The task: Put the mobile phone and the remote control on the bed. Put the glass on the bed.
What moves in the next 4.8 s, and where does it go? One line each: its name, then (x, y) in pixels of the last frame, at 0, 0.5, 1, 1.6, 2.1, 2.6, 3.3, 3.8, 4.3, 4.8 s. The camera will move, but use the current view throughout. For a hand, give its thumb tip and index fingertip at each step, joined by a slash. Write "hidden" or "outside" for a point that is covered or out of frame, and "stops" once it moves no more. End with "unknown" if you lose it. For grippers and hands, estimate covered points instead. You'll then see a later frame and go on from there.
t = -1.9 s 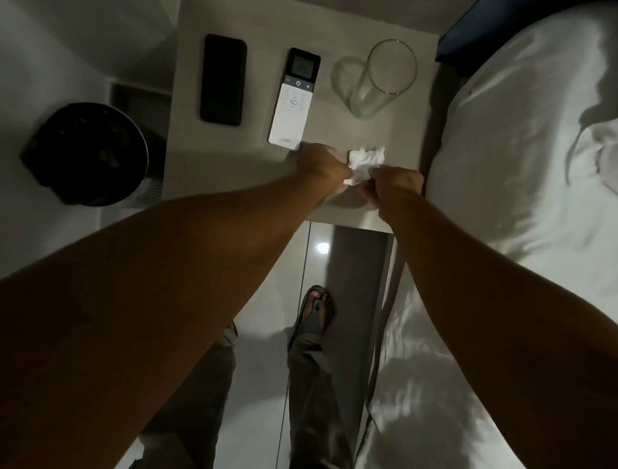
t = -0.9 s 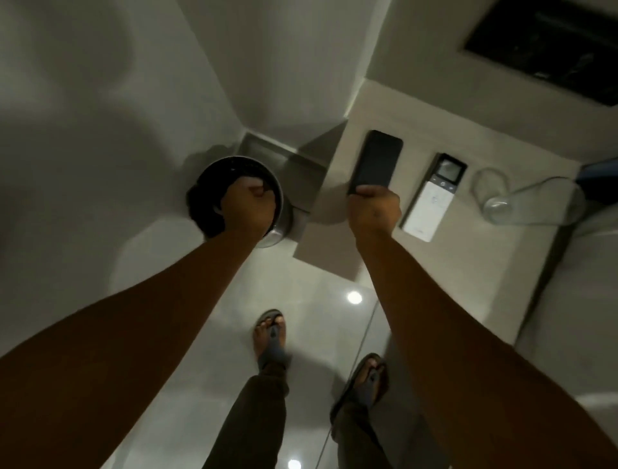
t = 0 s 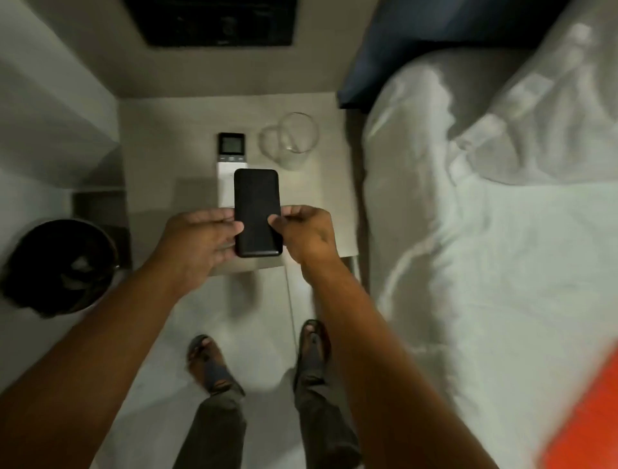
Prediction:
black mobile phone: (258, 213) (517, 238) (514, 233) stops
white and black remote control: (231, 166) (231, 166) (231, 166) (229, 174) (353, 245) (590, 266) (575, 265) stops
clear drinking glass: (295, 140) (295, 140) (295, 140) (295, 140) (295, 140) (295, 140) (295, 140) (297, 141) (423, 235) (570, 344)
left hand: (241, 228)/(237, 214) (500, 249)/(494, 237) (316, 226)/(309, 219) (223, 199)/(217, 189) (347, 273)/(359, 257) (575, 277)/(562, 268) (292, 227)/(282, 213) (283, 166)/(279, 133) (430, 259)/(422, 235) (578, 348)/(560, 316)
right hand: (269, 221)/(275, 219) (530, 252)/(535, 251) (369, 228)/(372, 221) (240, 184)/(242, 181) (374, 274)/(370, 264) (584, 284)/(580, 282) (331, 211)/(341, 194) (290, 164)/(309, 137) (422, 257)/(446, 237) (585, 354)/(588, 341)

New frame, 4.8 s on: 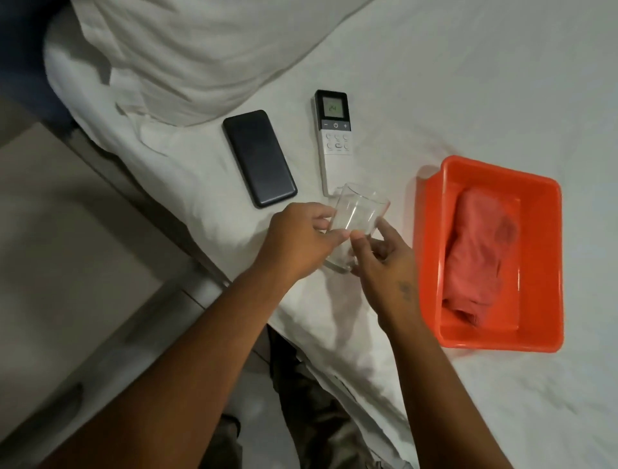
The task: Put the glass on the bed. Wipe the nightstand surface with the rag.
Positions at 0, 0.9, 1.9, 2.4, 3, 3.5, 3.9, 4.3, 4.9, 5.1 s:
clear drinking glass: (352, 225) (346, 267) (346, 267) (346, 267) hidden hidden hidden hidden hidden hidden
red-orange rag: (478, 255) (478, 255) (392, 185) (107, 304) (128, 253) (93, 219) (118, 220) (44, 291) (44, 271) (44, 271)
left hand: (349, 229)/(335, 206) (457, 201)/(451, 173) (307, 141)/(304, 132) (56, 297)/(52, 295) (13, 315)/outside (5, 323)/outside outside outside outside outside
right hand: (354, 231)/(364, 211) (476, 254)/(487, 248) (384, 244)/(387, 225) (128, 322)/(134, 320) (100, 266)/(96, 229) (36, 230)/(30, 197) (60, 230)/(60, 197) (10, 312)/outside (14, 241)/(14, 213) (51, 226)/(40, 203)

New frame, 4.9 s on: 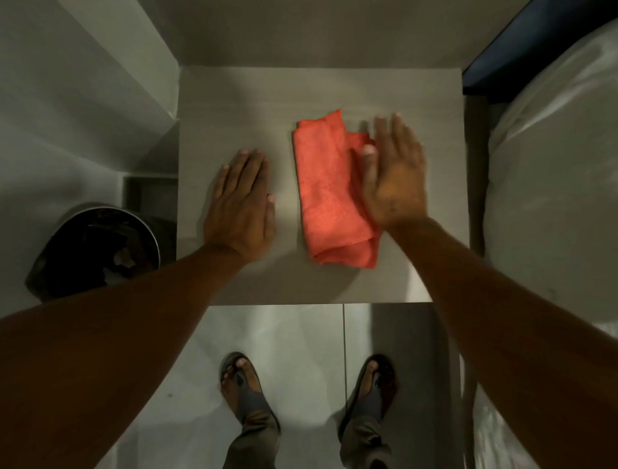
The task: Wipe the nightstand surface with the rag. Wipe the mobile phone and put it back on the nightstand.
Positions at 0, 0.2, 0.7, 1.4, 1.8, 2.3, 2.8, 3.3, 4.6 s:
black mobile phone: outside outside outside outside outside outside outside outside (267, 234)
red-orange rag: (336, 191) (336, 191) (243, 143) (208, 260) (307, 167) (332, 190) (317, 194) (314, 210) (314, 210)
left hand: (269, 196)/(262, 160) (274, 188)/(259, 154) (254, 136)/(234, 100) (228, 247)/(205, 206) (317, 182)/(304, 140) (346, 200)/(337, 155) (318, 239)/(288, 249) (324, 257)/(270, 243) (263, 233)/(261, 226)
right hand: (371, 156)/(379, 130) (392, 164)/(397, 136) (390, 165)/(397, 131) (392, 164)/(399, 132) (392, 164)/(400, 132) (393, 165)/(398, 137) (320, 176)/(345, 164) (359, 189)/(391, 161) (311, 209)/(319, 180)

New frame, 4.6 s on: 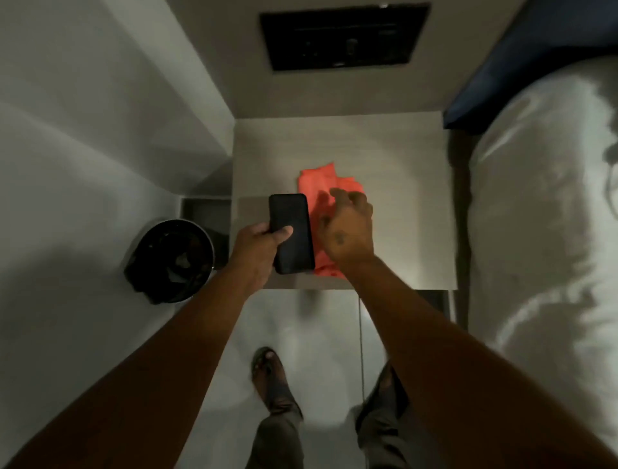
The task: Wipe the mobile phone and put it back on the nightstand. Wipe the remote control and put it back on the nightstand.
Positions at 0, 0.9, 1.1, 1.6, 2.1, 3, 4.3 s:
black mobile phone: (292, 233) (313, 243) (314, 231) (268, 188) (266, 188) hidden (264, 189)
white and black remote control: hidden hidden hidden hidden hidden outside (334, 179)
red-orange rag: (325, 215) (324, 236) (327, 245) (340, 238) (338, 230) (423, 244) (328, 230)
left hand: (289, 231)/(287, 228) (311, 232)/(318, 222) (314, 233)/(320, 224) (261, 189)/(260, 187) (260, 188)/(251, 185) outside (324, 235)/(326, 231)
right hand: (322, 214)/(328, 195) (316, 228)/(305, 206) (318, 235)/(313, 213) (336, 222)/(337, 204) (324, 218)/(333, 196) outside (317, 220)/(313, 199)

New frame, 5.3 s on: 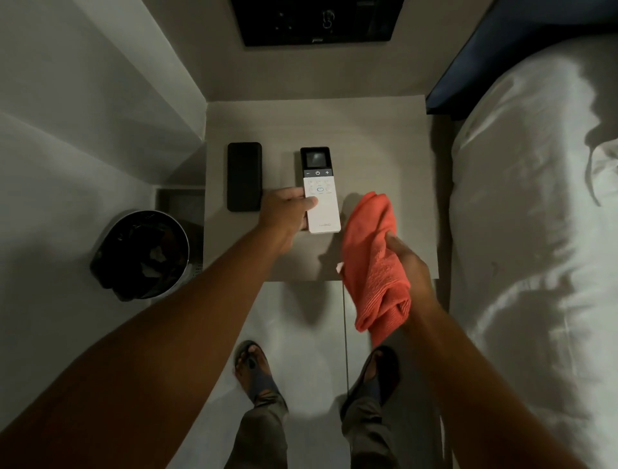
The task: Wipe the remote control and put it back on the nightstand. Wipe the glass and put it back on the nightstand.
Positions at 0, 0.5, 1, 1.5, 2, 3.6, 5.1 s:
white and black remote control: (321, 190) (307, 192) stops
clear drinking glass: outside outside outside outside outside (371, 178) (390, 161)
red-orange rag: (375, 265) (393, 232) (370, 225) (370, 225) (370, 225) (394, 263) (411, 236)
left hand: (314, 206)/(311, 197) (303, 206)/(296, 201) (306, 201)/(293, 189) outside outside (389, 200)/(361, 170) (406, 192)/(387, 160)
right hand: (385, 233)/(372, 240) (403, 203)/(401, 200) (396, 214)/(407, 191) outside outside (388, 235)/(374, 229) (436, 201)/(413, 209)

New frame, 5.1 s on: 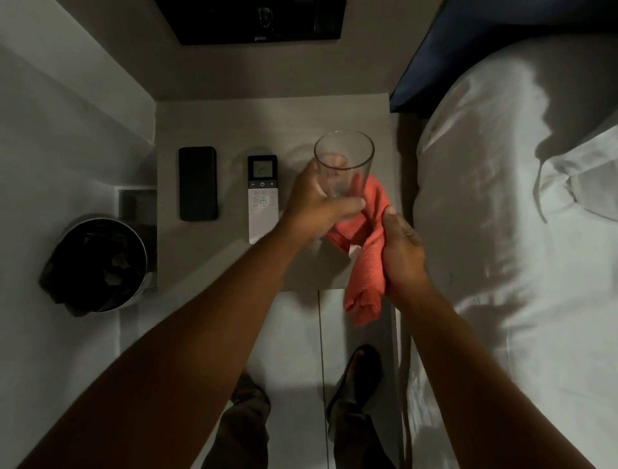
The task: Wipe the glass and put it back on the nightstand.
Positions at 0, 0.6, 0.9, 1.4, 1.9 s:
clear drinking glass: (343, 170) (320, 157) stops
red-orange rag: (366, 248) (359, 233) (355, 238) (381, 236) outside
left hand: (359, 204)/(342, 168) (332, 186)/(315, 150) (323, 200)/(299, 171) (377, 263)/(379, 251) outside
right hand: (389, 212)/(367, 220) (354, 216)/(365, 200) (362, 208)/(376, 205) (385, 208)/(391, 208) outside

